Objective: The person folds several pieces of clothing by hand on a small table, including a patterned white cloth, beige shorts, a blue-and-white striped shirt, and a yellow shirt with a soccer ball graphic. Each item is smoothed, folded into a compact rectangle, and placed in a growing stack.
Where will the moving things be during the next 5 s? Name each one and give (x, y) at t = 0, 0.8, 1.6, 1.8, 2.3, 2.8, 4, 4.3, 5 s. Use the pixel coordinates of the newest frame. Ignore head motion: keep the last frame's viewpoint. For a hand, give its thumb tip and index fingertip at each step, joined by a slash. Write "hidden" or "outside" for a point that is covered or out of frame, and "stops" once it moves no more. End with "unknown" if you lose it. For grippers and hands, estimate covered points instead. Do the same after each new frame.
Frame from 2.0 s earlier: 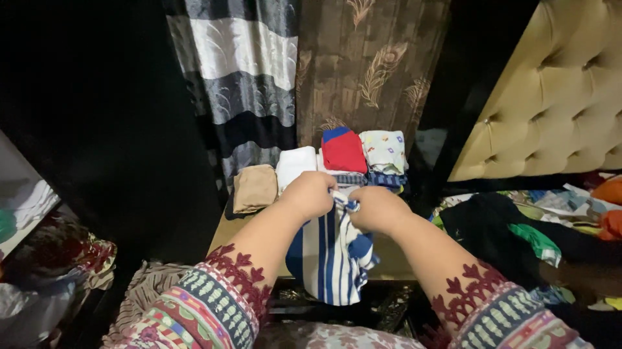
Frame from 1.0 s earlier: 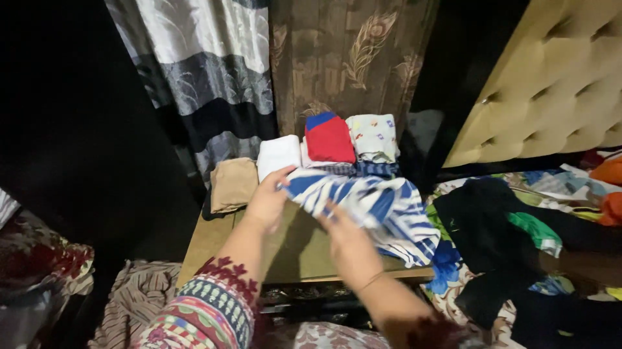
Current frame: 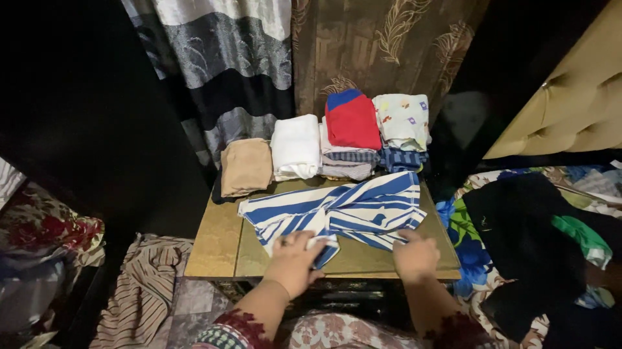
blue-and-white striped shirt: (332, 217) (340, 228) (331, 231) (334, 233) (328, 237) (323, 235) stops
left hand: (318, 273)/(324, 243) (303, 242)/(309, 228) (312, 255)/(318, 249) (308, 250)/(311, 248) (314, 254)/(312, 251) (393, 261)/(399, 255) (386, 237)/(380, 234) (376, 226)/(373, 224) (350, 206)/(345, 205)
right hand: (397, 243)/(402, 233) (443, 248)/(438, 237) (402, 220)/(399, 207) (422, 206)/(415, 192) (425, 248)/(424, 250) (418, 274)/(426, 259) (401, 238)/(408, 209) (399, 234)/(401, 216) (396, 240)/(384, 231)

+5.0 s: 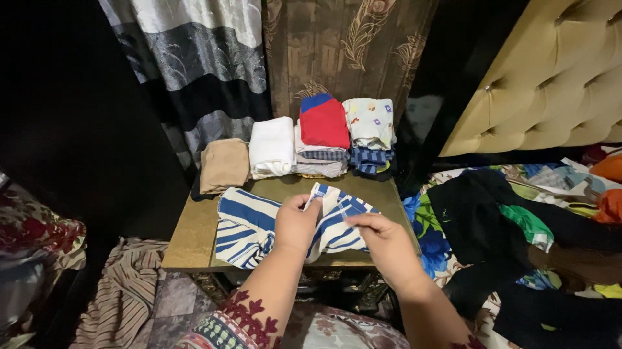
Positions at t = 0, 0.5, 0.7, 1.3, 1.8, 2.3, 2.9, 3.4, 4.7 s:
blue-and-white striped shirt: (292, 227) (287, 224) (288, 224) (284, 224) (300, 224) (306, 224) (309, 223) (311, 227) (320, 212)
left hand: (319, 199)/(314, 199) (341, 198)/(335, 193) (334, 199)/(324, 187) (346, 207)/(343, 204) (316, 222)/(315, 215) (277, 236)/(278, 232) (267, 222)/(271, 220) (286, 235)/(286, 224) (263, 203)/(260, 198)
right hand: (360, 229)/(349, 221) (361, 220)/(358, 209) (373, 231)/(372, 228) (357, 218)/(359, 213) (372, 208)/(376, 206) (390, 205)/(394, 204) (395, 209)/(399, 208) (393, 217)/(397, 215) (408, 189)/(409, 188)

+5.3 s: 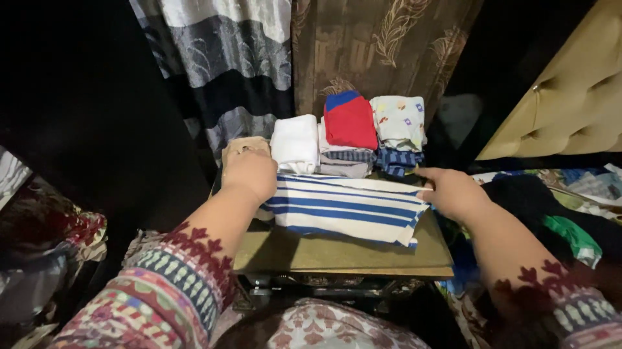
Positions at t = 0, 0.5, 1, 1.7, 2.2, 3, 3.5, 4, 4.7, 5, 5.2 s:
blue-and-white striped shirt: (335, 207) (323, 210) (323, 226) stops
left hand: (264, 173)/(267, 169) (279, 223)/(282, 219) (308, 239)/(308, 229) (331, 248)/(331, 224) (330, 249)/(328, 224) (262, 229)/(248, 232) (253, 231)/(256, 232) (234, 235)/(239, 232) (267, 266)/(291, 241) (260, 272)/(268, 246) (252, 276)/(253, 250)
right hand: (421, 196)/(419, 176) (421, 226)/(409, 220) (409, 218)/(407, 216) (411, 211)/(419, 214) (343, 234)/(349, 212) (335, 245)/(353, 219) stops

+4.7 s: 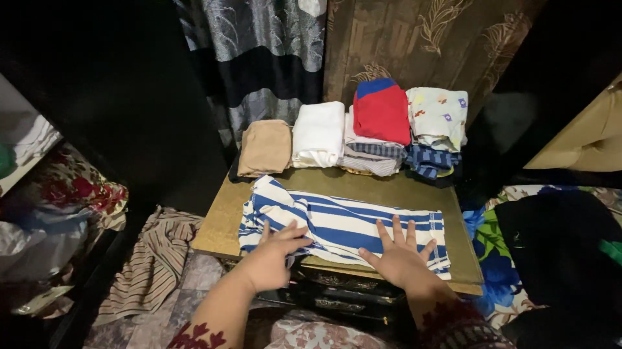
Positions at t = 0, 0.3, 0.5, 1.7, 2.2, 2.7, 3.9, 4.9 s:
left hand: (280, 268)/(308, 243) (272, 273)/(284, 245) (264, 277)/(267, 249) (280, 266)/(279, 247) (287, 277)/(281, 256) (277, 258)/(271, 251) (259, 266)/(243, 245) (249, 256)/(258, 259)

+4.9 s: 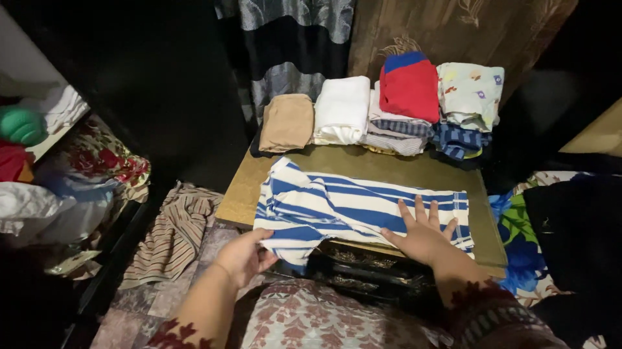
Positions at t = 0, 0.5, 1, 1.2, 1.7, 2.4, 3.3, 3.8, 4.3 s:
blue-and-white striped shirt: (360, 211) (364, 211) (357, 207) (366, 211) (372, 215) (393, 214) (419, 218) (423, 220) (388, 204)
left hand: (270, 229)/(277, 233) (287, 192)/(295, 190) (317, 211)/(315, 208) (307, 207)/(307, 202) (288, 207)/(277, 204) (342, 208)/(340, 201) (371, 204)/(381, 212) (367, 211)/(376, 219) (358, 198)/(367, 198)
right hand: (381, 233)/(401, 202) (379, 236)/(400, 204) (380, 228)/(390, 194) (314, 240)/(318, 205) (309, 250)/(322, 214) (358, 217)/(355, 200) (424, 221)/(439, 215) (370, 255)/(394, 212) (402, 220)/(400, 205)

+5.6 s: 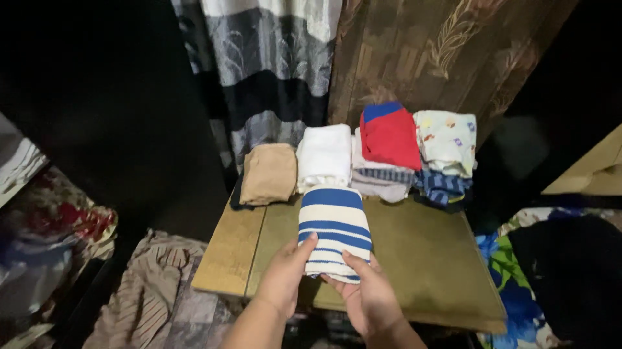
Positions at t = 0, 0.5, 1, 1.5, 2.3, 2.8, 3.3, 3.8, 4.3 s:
blue-and-white striped shirt: (333, 234) (341, 133) (337, 140) (344, 145) stops
left hand: (313, 234)/(322, 237) (323, 141)/(311, 143) (322, 153)/(312, 156) (319, 180)/(304, 174) (449, 241)/(436, 225) (556, 258)/(543, 241) (593, 277)/(577, 259) (603, 277)/(590, 258) (601, 275)/(586, 255)
right hand: (348, 253)/(340, 240) (350, 147)/(346, 138) (324, 158)/(324, 141) (345, 183)/(343, 164) (482, 259)/(489, 233) (599, 274)/(616, 257) outside outside outside

